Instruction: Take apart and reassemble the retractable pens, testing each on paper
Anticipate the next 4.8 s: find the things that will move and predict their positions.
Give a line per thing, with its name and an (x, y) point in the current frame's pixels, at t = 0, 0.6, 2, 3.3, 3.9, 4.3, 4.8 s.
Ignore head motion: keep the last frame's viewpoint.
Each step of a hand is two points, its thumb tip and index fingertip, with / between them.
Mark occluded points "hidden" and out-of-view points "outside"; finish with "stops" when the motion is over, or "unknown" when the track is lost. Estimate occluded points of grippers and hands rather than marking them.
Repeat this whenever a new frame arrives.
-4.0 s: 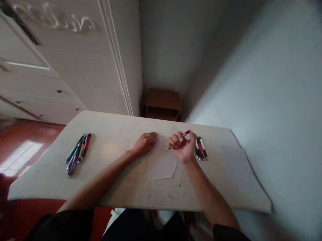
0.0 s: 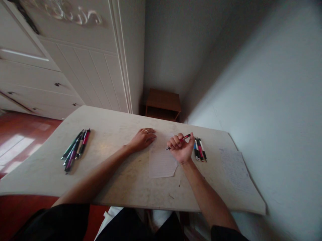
pink pen with black grip: (179, 141) (178, 145) (177, 140) (168, 147) (168, 146) stops
right hand: (192, 132)/(183, 140) (183, 133)/(177, 134) (170, 139)/(168, 140) (160, 148)/(158, 146) (160, 147)/(159, 148) stops

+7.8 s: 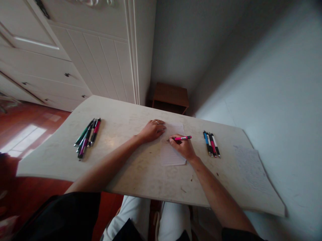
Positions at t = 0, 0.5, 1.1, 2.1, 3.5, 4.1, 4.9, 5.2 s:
pink pen with black grip: (180, 139) (180, 138) (181, 138) (181, 138) (180, 139) (180, 139) (190, 131) (196, 129)
right hand: (171, 140)/(169, 141) (171, 140)/(169, 141) (171, 140)/(169, 141) (172, 140)/(170, 142) (170, 140)/(168, 142) (171, 139)/(169, 141) (183, 131)/(183, 137) (189, 128)/(190, 138)

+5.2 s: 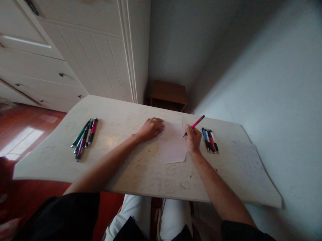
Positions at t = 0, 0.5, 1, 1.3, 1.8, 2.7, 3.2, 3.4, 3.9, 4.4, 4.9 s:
pink pen with black grip: (194, 126) (189, 128) (182, 133) (183, 132) (184, 133) (190, 132) (190, 132) (189, 132) (187, 131) (182, 132) (186, 138)
left hand: (163, 129)/(165, 128) (163, 129)/(165, 127) (162, 129)/(164, 127) (163, 129)/(164, 127) (162, 128)/(165, 127) (162, 128)/(164, 127) (161, 127)/(164, 127) (161, 128)/(164, 127) (161, 128)/(164, 127) (159, 126)/(163, 125) (154, 147)/(157, 145)
right hand: (187, 126)/(188, 135) (178, 129)/(178, 133) (172, 134)/(171, 132) (175, 133)/(174, 135) (176, 132)/(174, 131) (197, 122)/(185, 120) (208, 122)/(186, 119) (210, 123)/(183, 118) (202, 121)/(182, 118) (182, 135)/(181, 124) (191, 143)/(190, 134)

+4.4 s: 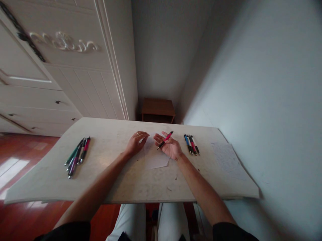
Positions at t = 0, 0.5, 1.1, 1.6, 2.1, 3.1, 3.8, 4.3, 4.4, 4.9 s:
pink pen with black grip: (166, 140) (168, 145) (204, 141) (197, 145) stops
purple pen with black grip: (74, 164) (74, 164) (74, 164) (74, 164) (70, 164) (113, 169) (158, 159) (148, 138) (149, 136) (149, 137)
left hand: (147, 138)/(150, 137) (143, 157)/(146, 155) (143, 165)/(146, 162) (142, 165)/(145, 162) (89, 160)/(84, 155) (116, 164)/(119, 166) (154, 158)/(152, 152) (144, 136)/(144, 134) (142, 135)/(143, 133) (144, 137)/(145, 135)
right hand: (165, 143)/(164, 133) (172, 148)/(171, 141) (201, 144)/(202, 140) (201, 145)/(200, 146) (182, 186)/(189, 197) (182, 186)/(186, 197) (184, 164)/(182, 171) (163, 137)/(165, 146) (163, 135)/(164, 144) (167, 133)/(164, 142)

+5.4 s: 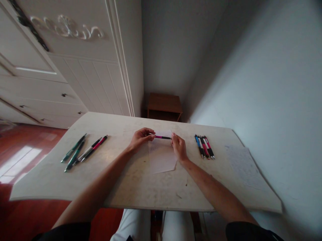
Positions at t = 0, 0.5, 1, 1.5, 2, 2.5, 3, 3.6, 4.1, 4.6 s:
purple pen with black grip: (158, 137) (157, 141) (156, 142) (157, 143) (157, 141) (156, 142) (159, 139) (156, 144) (153, 143) (153, 144)
left hand: (155, 137)/(154, 134) (161, 145)/(159, 142) (160, 144)/(160, 145) (159, 144)/(156, 150) (159, 143)/(160, 141) (158, 143)/(157, 146) (150, 136)/(152, 138) (144, 144)/(143, 151) (140, 141)/(141, 148) (140, 140)/(140, 148)
right hand: (173, 134)/(173, 144) (170, 137)/(172, 146) (169, 138)/(170, 146) (168, 139)/(171, 147) (169, 138)/(169, 146) (168, 139)/(169, 147) (172, 136)/(172, 144) (170, 140)/(169, 145) (170, 140)/(166, 142) (165, 143)/(166, 143)

